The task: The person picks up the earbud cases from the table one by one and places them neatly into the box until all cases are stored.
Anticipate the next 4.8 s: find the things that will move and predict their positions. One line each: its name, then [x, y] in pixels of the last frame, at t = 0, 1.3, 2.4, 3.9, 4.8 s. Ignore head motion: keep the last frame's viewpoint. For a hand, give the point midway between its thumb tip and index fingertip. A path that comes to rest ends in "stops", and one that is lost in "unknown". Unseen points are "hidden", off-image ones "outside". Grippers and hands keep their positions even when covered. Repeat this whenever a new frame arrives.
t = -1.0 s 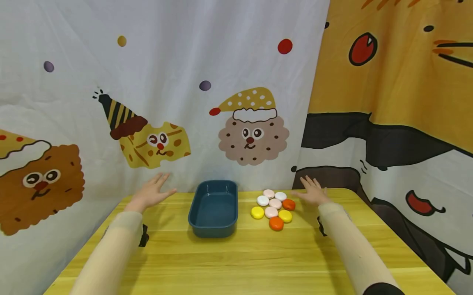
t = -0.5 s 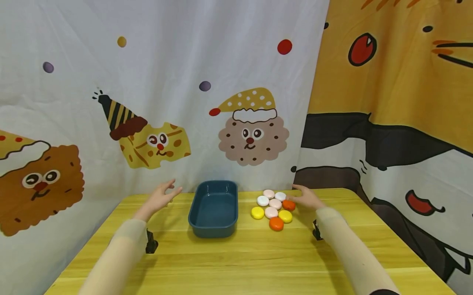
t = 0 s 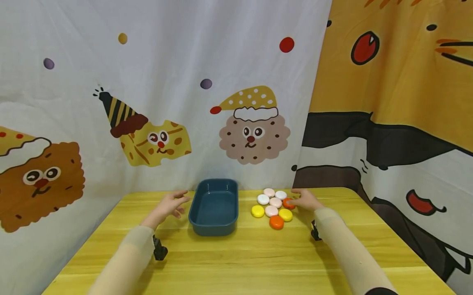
orange earbud case: [289, 204] [288, 202] [293, 197] [278, 189] [269, 187]
left hand: [189, 195] [195, 206] stops
right hand: [291, 197] [287, 203] [293, 198] [277, 191] [269, 187]

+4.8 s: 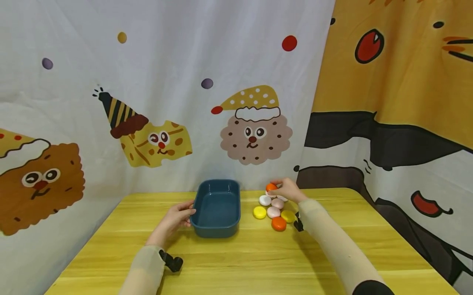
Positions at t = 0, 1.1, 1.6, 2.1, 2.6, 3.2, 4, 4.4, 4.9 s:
orange earbud case: [271, 188] [258, 182] [250, 181] [242, 180] [235, 181] [226, 181] [220, 182] [218, 181] [216, 179]
right hand: [271, 188] [257, 184] [250, 182] [242, 182] [234, 183] [225, 182] [219, 183] stops

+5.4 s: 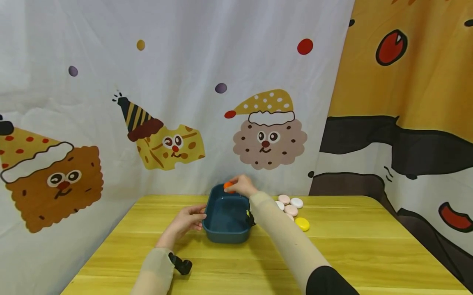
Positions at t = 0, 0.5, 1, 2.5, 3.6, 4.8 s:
orange earbud case: [228, 185] [222, 200] stops
right hand: [227, 187] [228, 184] [236, 178] [300, 210] [300, 223] [302, 216]

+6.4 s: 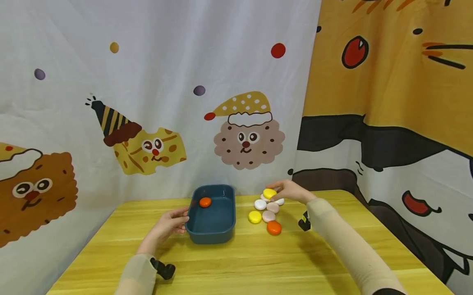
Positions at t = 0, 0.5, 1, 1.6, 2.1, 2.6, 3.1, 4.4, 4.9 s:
yellow earbud case: [270, 193] [257, 192] [246, 193] [234, 190] [227, 190] [219, 191] [213, 191] [206, 194] [204, 200]
right hand: [270, 195] [256, 193] [245, 193] [233, 191] [226, 190] [217, 191] [211, 192] [205, 195] [203, 197]

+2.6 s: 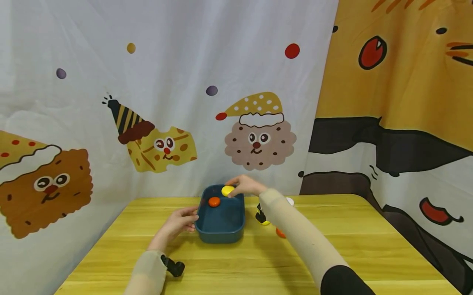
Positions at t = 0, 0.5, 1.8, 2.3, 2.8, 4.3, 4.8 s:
yellow earbud case: [228, 191] [222, 191] [216, 194] [214, 200] [212, 214] stops
right hand: [227, 191] [221, 192] [214, 195] [213, 197] [214, 196] [259, 185] [276, 186]

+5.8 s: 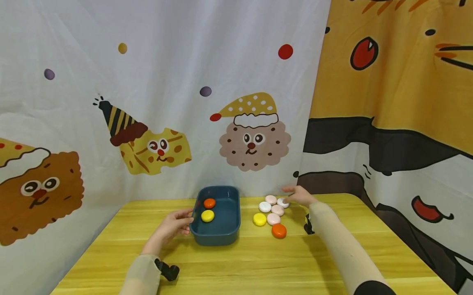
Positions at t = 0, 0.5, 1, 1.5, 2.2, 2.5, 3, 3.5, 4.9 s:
white earbud case: [283, 202] [283, 202] [282, 202] [282, 202] [282, 202] [282, 201] [284, 201] [285, 197] [283, 185]
right hand: [284, 196] [284, 199] [285, 202] [285, 203] [283, 204] [284, 205] [285, 204] [285, 200] [284, 186]

